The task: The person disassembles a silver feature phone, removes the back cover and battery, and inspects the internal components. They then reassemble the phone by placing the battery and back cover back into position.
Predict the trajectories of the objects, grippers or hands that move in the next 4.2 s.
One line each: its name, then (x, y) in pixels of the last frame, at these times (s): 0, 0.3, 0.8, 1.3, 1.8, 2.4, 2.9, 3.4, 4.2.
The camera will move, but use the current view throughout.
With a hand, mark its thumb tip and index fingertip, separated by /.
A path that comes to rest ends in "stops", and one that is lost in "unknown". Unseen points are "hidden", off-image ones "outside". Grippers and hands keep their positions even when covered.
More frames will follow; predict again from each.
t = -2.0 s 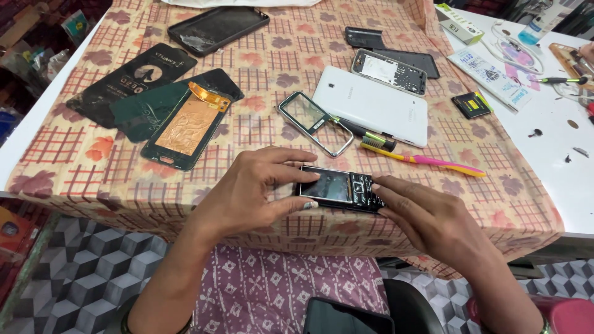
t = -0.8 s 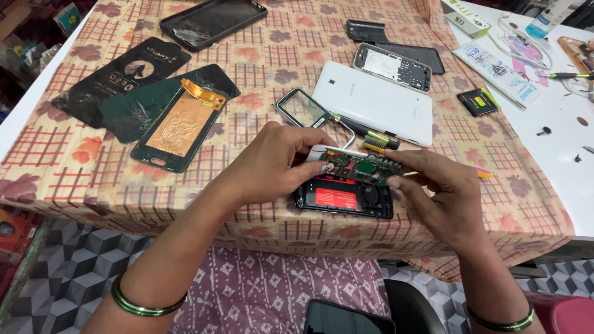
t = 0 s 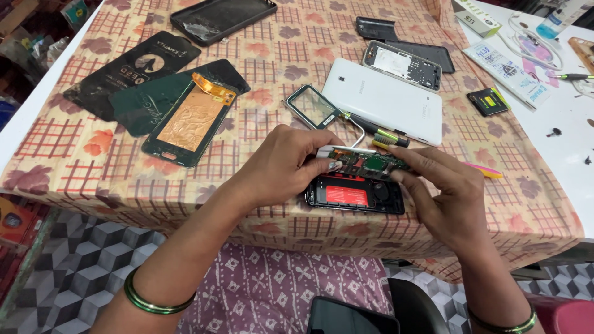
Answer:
phone circuit board with screen and keypad: (363, 162) (363, 162) (362, 161) (362, 166) (361, 166) (355, 168) (351, 177) (356, 187) (361, 164)
left hand: (329, 165)/(340, 149) (333, 164)/(343, 148) (312, 168)/(334, 134) (317, 171)/(332, 148) (314, 170)/(333, 148) (320, 168)/(333, 156) (310, 178)/(327, 170) (316, 200)/(325, 184) (329, 184)/(336, 147)
right hand: (398, 174)/(394, 146) (386, 168)/(391, 147) (387, 169)/(391, 148) (387, 172)/(395, 154) (389, 173)/(397, 156) (389, 177)/(397, 161) (385, 185)/(388, 173) (384, 195)/(385, 191) (389, 170)/(396, 153)

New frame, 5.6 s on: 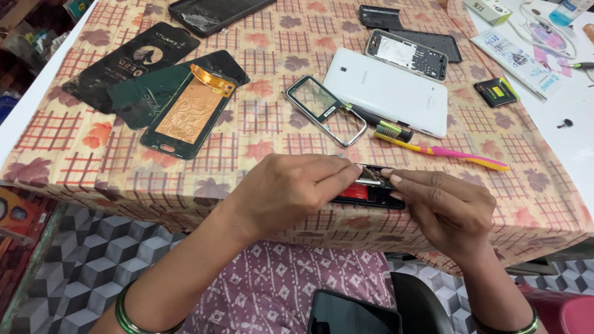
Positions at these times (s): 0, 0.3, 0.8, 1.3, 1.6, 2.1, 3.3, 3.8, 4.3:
left hand: (332, 181)/(351, 166) (329, 189)/(350, 174) (346, 161)/(360, 155) (342, 158)/(357, 156) (345, 159)/(359, 156) (351, 180)/(351, 179) (330, 196)/(360, 176) (335, 202)/(355, 169) (327, 191)/(356, 167)
right hand: (402, 187)/(397, 177) (401, 200)/(389, 191) (410, 180)/(396, 162) (408, 180)/(399, 158) (399, 178)/(403, 164) (398, 187)/(393, 181) (405, 193)/(384, 183) (398, 198)/(385, 189) (395, 196)/(385, 188)

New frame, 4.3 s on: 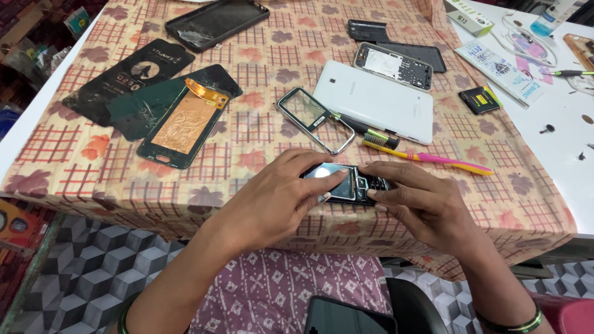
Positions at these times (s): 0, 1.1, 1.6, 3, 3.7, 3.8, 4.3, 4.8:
phone circuit board with screen and keypad: (352, 185) (348, 184) (351, 183) (334, 184) stops
black phone housing with red label: (349, 202) (342, 200) (345, 201) (322, 206) stops
silver phone front frame: (316, 121) (316, 121) (316, 121) (310, 119) (311, 120) (318, 130) (357, 146) (378, 157)
left hand: (317, 199)/(344, 175) (313, 181)/(336, 162) (316, 179)/(335, 159) (264, 129)/(271, 108) (252, 116)/(255, 87) (260, 140)/(268, 113) (318, 202)/(316, 204) (314, 148)/(326, 137)
right hand: (382, 202)/(373, 195) (375, 214)/(364, 197) (366, 206)/(365, 193) (342, 147)/(336, 141) (389, 147)/(375, 142) (379, 143)/(371, 134) (394, 161)/(381, 149) (400, 190)/(409, 152)

